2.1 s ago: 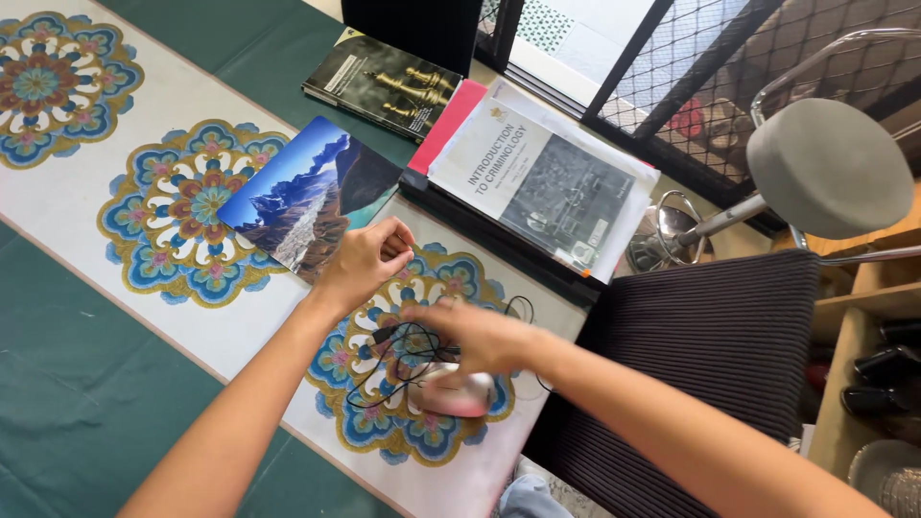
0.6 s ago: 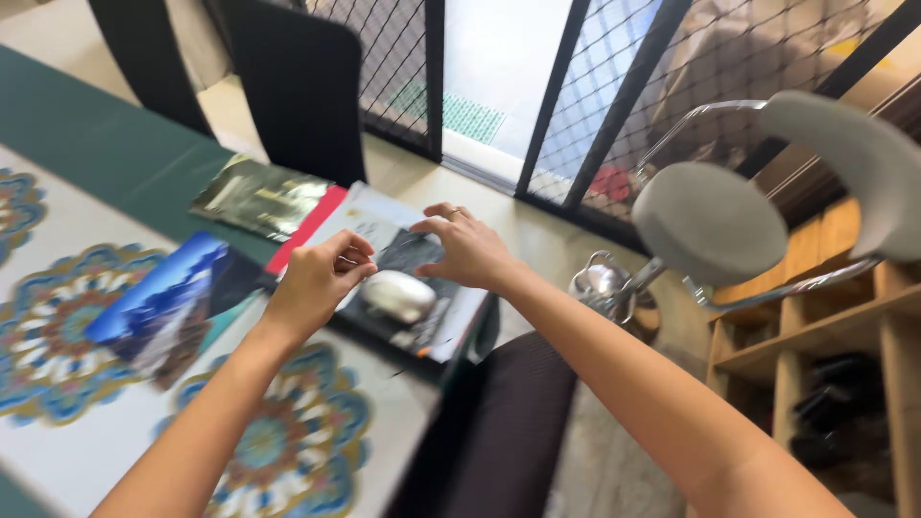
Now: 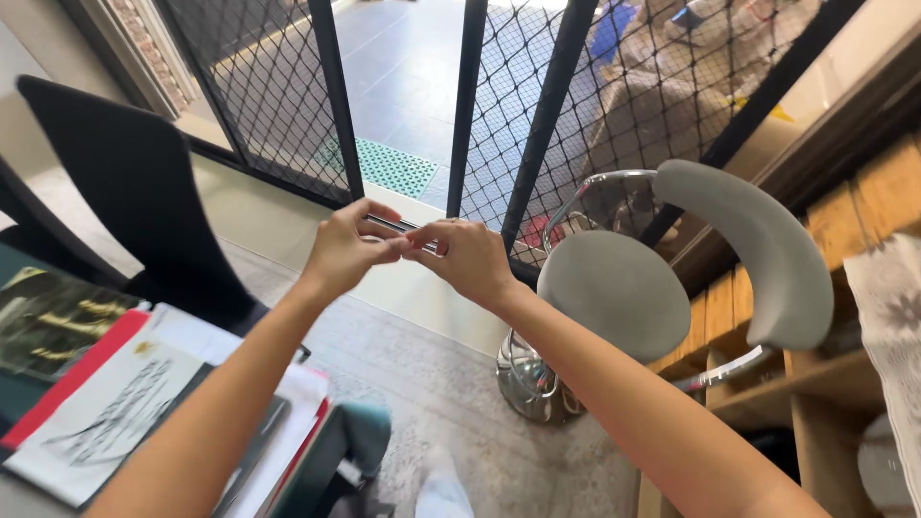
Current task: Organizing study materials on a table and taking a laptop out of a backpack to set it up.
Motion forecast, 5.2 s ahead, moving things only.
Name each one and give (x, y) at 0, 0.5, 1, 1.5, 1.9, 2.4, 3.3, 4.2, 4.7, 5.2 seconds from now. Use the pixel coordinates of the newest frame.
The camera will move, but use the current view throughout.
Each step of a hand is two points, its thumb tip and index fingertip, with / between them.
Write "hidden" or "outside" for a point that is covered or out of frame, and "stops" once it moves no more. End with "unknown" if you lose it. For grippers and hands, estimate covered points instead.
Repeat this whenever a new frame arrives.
left hand: (404, 241)/(394, 219) (410, 88)/(406, 74) (403, 12)/(401, 5) outside (468, 23)/(471, 29) (654, 115)/(649, 123) unknown
right hand: (402, 253)/(408, 245) (426, 91)/(428, 85) (429, 21)/(431, 18) (425, 3)/outside (472, 22)/(474, 17) (670, 125)/(678, 130) unknown

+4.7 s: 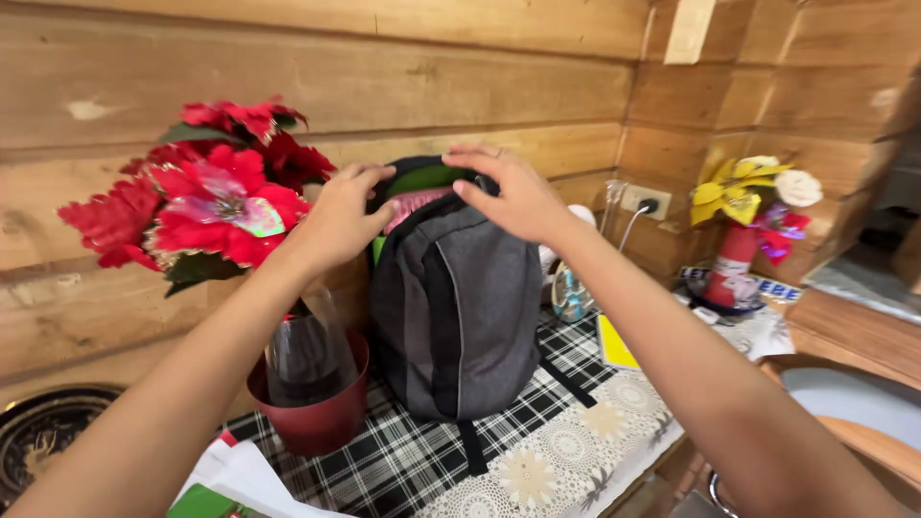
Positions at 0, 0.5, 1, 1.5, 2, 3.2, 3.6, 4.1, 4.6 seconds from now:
gray backpack with green lining: (453, 295) (462, 288) (457, 288) (456, 284) (462, 286) (473, 285) (470, 290) (495, 292) (495, 292)
pink quilted laptop sleeve: (414, 204) (414, 204) (414, 204) (414, 204) (414, 204) (456, 225) (457, 225) (462, 189) (449, 152)
left hand: (398, 207)/(393, 173) (439, 216)/(427, 200) (465, 208)/(462, 201) (470, 230)/(474, 221) (469, 272)/(479, 267) (445, 206)/(434, 193) (419, 157)/(414, 179) (383, 159)/(369, 166) (410, 125)/(375, 125)
right hand: (458, 190)/(446, 161) (473, 193)/(460, 186) (470, 187)/(477, 182) (526, 191)/(525, 190) (528, 211)/(524, 212) (512, 223)/(509, 197) (508, 214)/(507, 189) (494, 150)/(499, 131) (512, 39)/(510, 38)

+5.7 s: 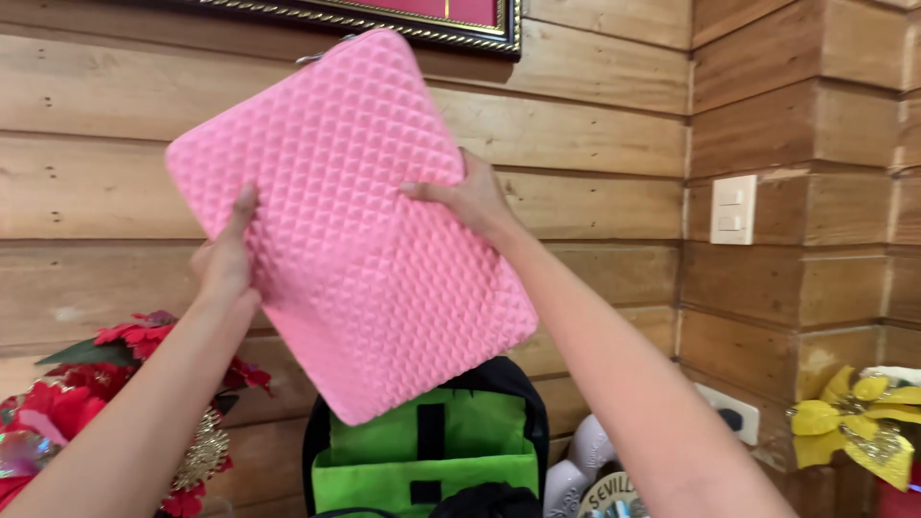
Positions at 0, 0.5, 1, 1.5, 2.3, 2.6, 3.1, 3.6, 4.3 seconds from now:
pink quilted laptop sleeve: (353, 227) (379, 288) outside outside outside outside outside outside outside
left hand: (250, 191)/(248, 222) (244, 224)/(256, 246) (263, 443)/(265, 447) outside outside outside outside outside outside
right hand: (404, 189)/(425, 153) (425, 216)/(448, 186) (468, 391)/(474, 337) outside outside outside outside outside outside

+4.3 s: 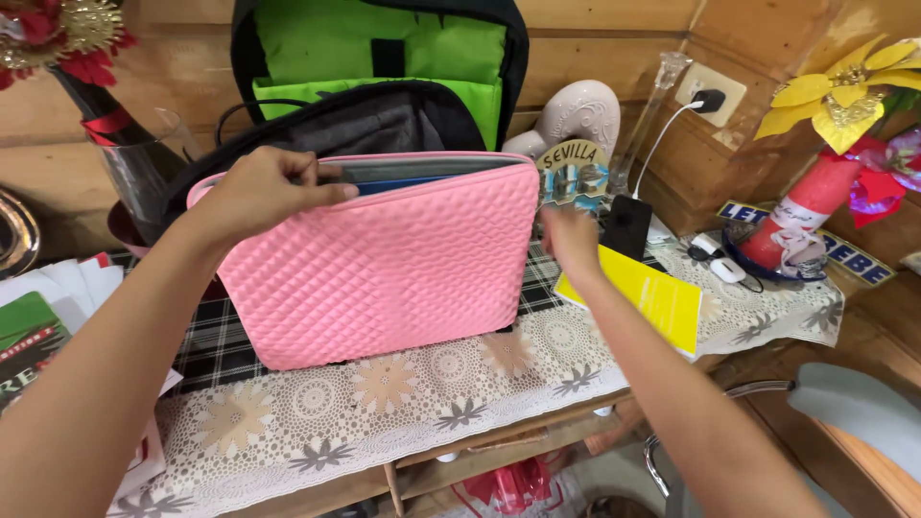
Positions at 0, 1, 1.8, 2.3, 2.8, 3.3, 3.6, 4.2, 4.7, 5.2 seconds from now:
blue Acer laptop: (391, 184) (374, 204) (346, 123) (339, 82) (346, 81) (313, 25) outside outside hidden hidden
left hand: (346, 193)/(290, 202) (209, 231)/(233, 202) (170, 125)/(174, 118) (117, 64)/(130, 62) (183, 90)/(167, 74) outside outside outside unknown
right hand: (546, 208)/(541, 229) (525, 215)/(507, 197) (511, 124)/(502, 108) (521, 29)/(516, 19) (518, 9)/(507, 1) (472, 48)/(470, 29) outside outside unknown

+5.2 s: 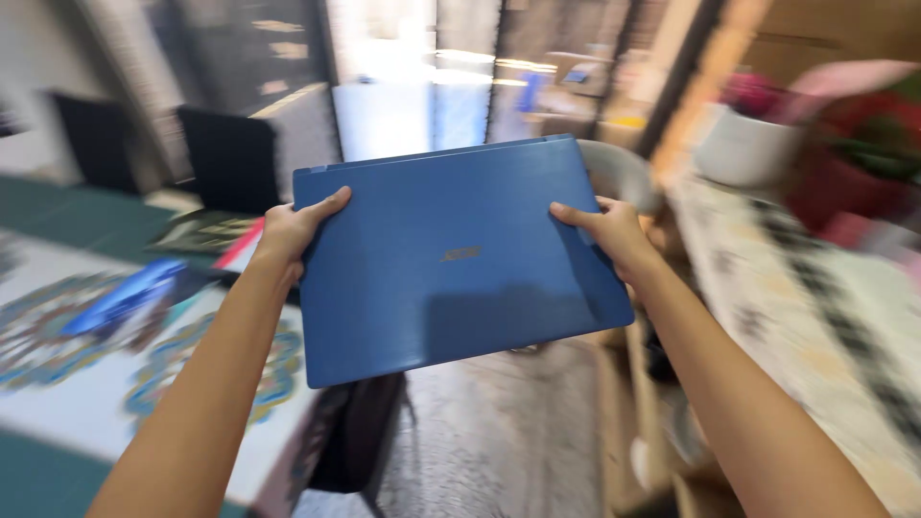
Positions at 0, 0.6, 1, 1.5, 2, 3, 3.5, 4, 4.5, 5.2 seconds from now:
blue Acer laptop: (460, 259) (172, 346) (95, 441) (89, 446) (81, 446) (55, 438) (50, 444) (42, 443) (47, 445) (14, 429)
left hand: (345, 194)/(336, 209) outside outside outside (71, 461)/outside (122, 453)/(81, 416) (52, 420)/(41, 397) outside outside outside
right hand: (557, 209)/(567, 210) (219, 256)/(236, 256) (138, 351)/(165, 325) (132, 368)/(155, 332) (142, 360)/(153, 333) (207, 353)/(202, 352) (208, 365)/(192, 355) (205, 362)/(173, 367) (158, 361)/(138, 355) (149, 350)/(134, 334)

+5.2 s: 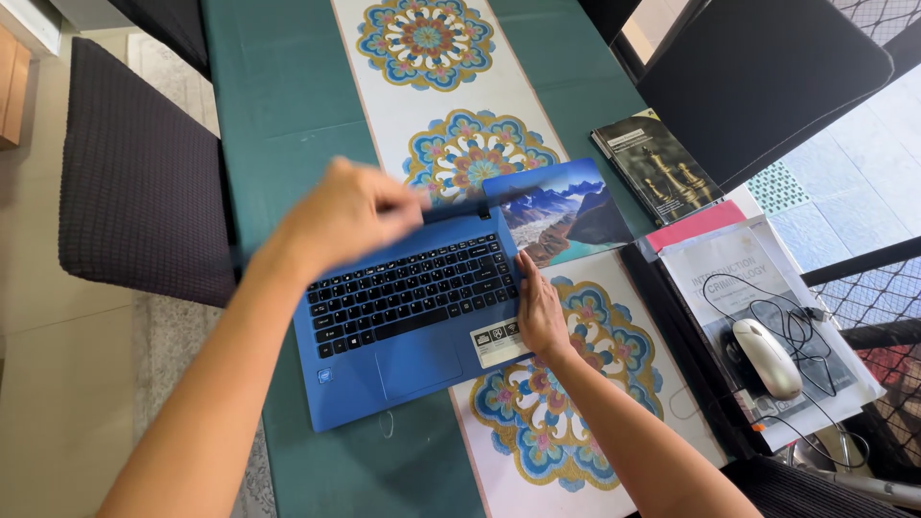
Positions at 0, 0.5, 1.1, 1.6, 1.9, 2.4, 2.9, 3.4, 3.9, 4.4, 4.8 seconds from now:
blue Acer laptop: (410, 302) (412, 290) (405, 285) (405, 280) (403, 281) (406, 274) (401, 280) (406, 284) (399, 283) (400, 284) (391, 281)
left hand: (416, 221)/(424, 205) (319, 157)/(305, 176) (223, 174)/(271, 200) (219, 185)/(262, 209) (220, 188)/(264, 207) (211, 187)/(247, 212) (202, 189)/(242, 215) (186, 193)/(237, 228) (239, 257)/(231, 254) (258, 240)/(240, 248) (484, 239)/(470, 268)
right hand: (524, 281)/(524, 251) (547, 231)/(546, 224) (556, 164)/(547, 155) (511, 243)/(524, 243) (519, 252)/(534, 257) (525, 229)/(529, 254) (507, 227)/(525, 241) (507, 233)/(523, 248) (532, 245)/(537, 253) (522, 255)/(527, 274) (563, 247)/(567, 253)

